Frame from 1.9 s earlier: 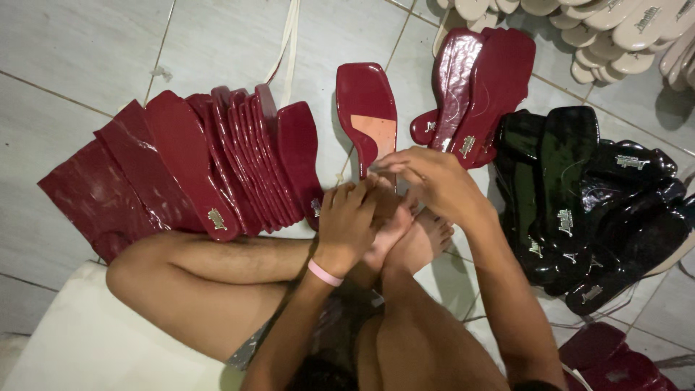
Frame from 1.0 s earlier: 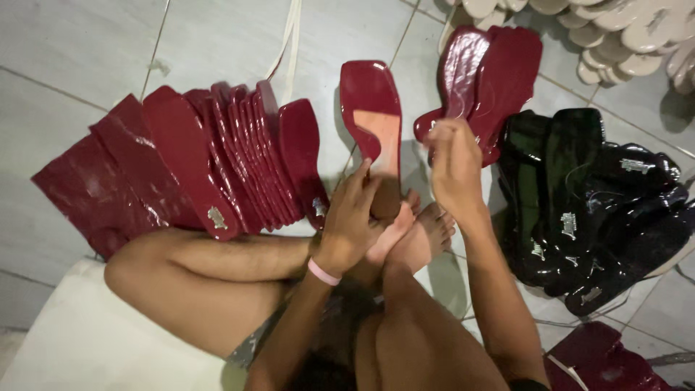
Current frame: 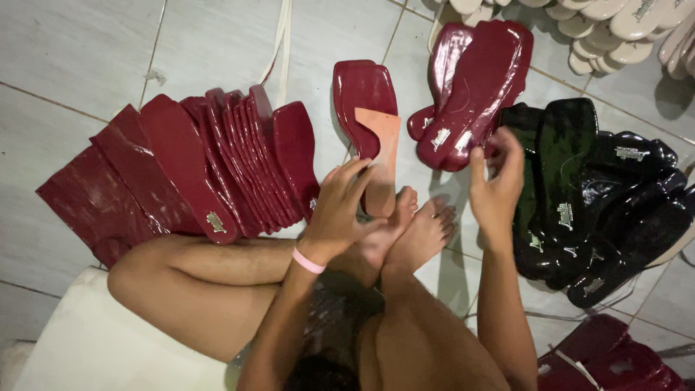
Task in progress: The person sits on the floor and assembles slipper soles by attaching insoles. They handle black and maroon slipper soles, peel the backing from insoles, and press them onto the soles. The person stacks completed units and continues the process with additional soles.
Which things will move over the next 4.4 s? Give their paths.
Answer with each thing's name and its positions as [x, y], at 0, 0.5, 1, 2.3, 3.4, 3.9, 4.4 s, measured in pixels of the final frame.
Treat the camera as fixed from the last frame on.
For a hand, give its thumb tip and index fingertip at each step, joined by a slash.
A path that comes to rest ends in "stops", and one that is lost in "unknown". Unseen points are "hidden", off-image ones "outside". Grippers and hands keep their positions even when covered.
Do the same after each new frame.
glossy maroon sole: [367, 119] [367, 119] [367, 119] [367, 119] [493, 87] [501, 83] [501, 83]
left hand: [385, 221]/[372, 165] [384, 216]/[371, 164] [387, 216]/[372, 163] [378, 221]/[372, 191] [385, 220]/[374, 162] stops
right hand: [474, 152]/[490, 135] [396, 207]/[396, 173] [396, 207]/[394, 173] [394, 157]/[384, 148] [478, 140]/[500, 127] [401, 196]/[400, 171] [396, 201]/[392, 174]

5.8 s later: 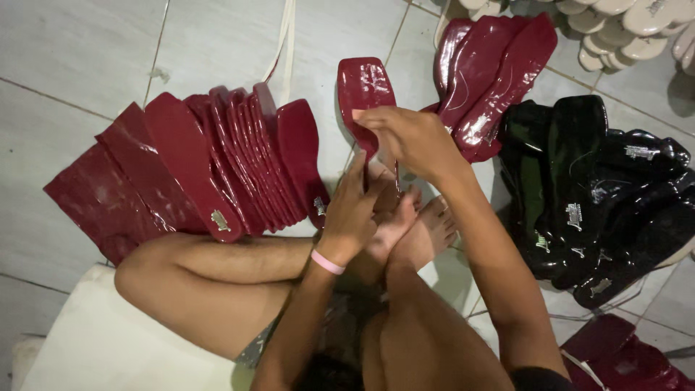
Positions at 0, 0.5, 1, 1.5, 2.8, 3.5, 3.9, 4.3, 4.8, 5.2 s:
glossy maroon sole: [368, 113] [370, 118] [461, 103] [460, 87] stops
glossy maroon sole: hidden hidden [368, 116] [368, 116] [368, 116] [368, 116] [368, 116] [368, 116] [387, 118] [507, 77]
left hand: [376, 210]/[390, 176] [384, 215]/[378, 165] [402, 224]/[384, 164] [390, 213]/[379, 162] [388, 215]/[384, 169] [385, 215]/[376, 178] [387, 216]/[377, 182] [390, 212]/[379, 166] [397, 214]/[370, 155] [384, 213]/[379, 162]
right hand: [377, 126]/[367, 118] [402, 183]/[402, 167] [467, 147]/[458, 149] [410, 189]/[412, 166] [464, 145]/[449, 135] [388, 164]/[380, 158] [387, 142]/[386, 138] [440, 117]/[430, 124] [417, 166]/[419, 163] [450, 160]/[476, 135]

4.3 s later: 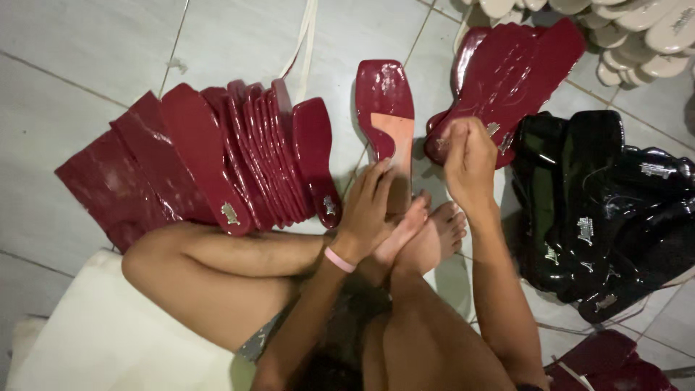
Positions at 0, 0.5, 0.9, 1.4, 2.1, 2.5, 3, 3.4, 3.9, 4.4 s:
glossy maroon sole: [387, 118] [405, 120] [535, 81] stops
left hand: [400, 214]/[392, 168] [409, 217]/[386, 157] [394, 215]/[392, 163] [390, 215]/[391, 164] [392, 214]/[393, 164] [392, 215]/[401, 172] [385, 213]/[386, 192] [384, 212]/[392, 183] [388, 216]/[388, 194] [405, 219]/[389, 161]
right hand: [458, 121]/[446, 128] [430, 170]/[431, 166] [463, 165]/[491, 142] [405, 203]/[410, 172] [405, 203]/[407, 172] [460, 165]/[449, 158] [402, 158]/[392, 150] [404, 155]/[393, 146] [392, 138]/[381, 126] [419, 182]/[416, 170]

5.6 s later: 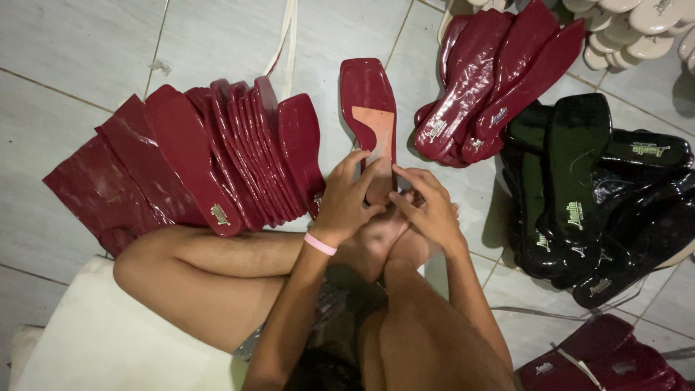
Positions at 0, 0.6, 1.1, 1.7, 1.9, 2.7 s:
left hand: [382, 209]/[380, 158] [382, 205]/[379, 160] [371, 204]/[373, 187] [371, 203]/[374, 176] [382, 205]/[366, 156] [393, 215]/[364, 149]
right hand: [393, 198]/[395, 167] [403, 186]/[415, 155] [389, 154]/[379, 148] [375, 123]/[365, 119] [424, 134]/[418, 132] [397, 174]/[399, 160]

